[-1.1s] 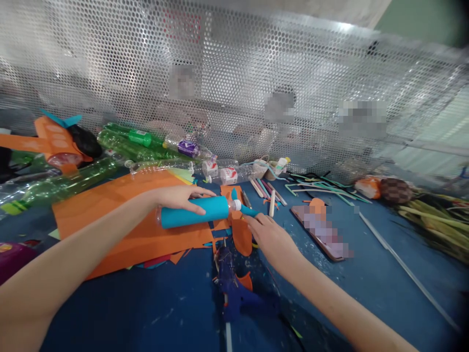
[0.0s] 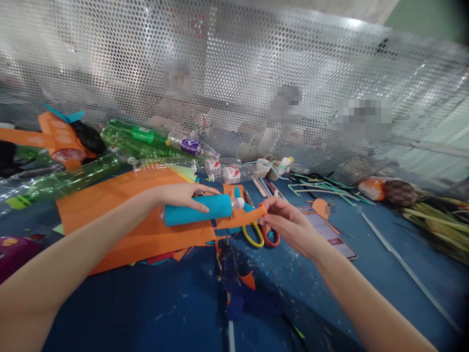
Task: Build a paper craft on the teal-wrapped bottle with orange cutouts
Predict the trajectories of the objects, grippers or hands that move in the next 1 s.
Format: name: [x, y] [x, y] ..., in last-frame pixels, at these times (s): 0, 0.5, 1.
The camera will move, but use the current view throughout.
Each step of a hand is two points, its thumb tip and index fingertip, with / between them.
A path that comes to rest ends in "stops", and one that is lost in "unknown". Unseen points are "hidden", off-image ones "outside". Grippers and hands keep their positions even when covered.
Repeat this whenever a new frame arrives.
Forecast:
orange paper wing cutout: [251, 216] [231, 246] [236, 237]
right hand: [264, 215]/[263, 212] [238, 226]/[238, 221] [239, 220]/[243, 219]

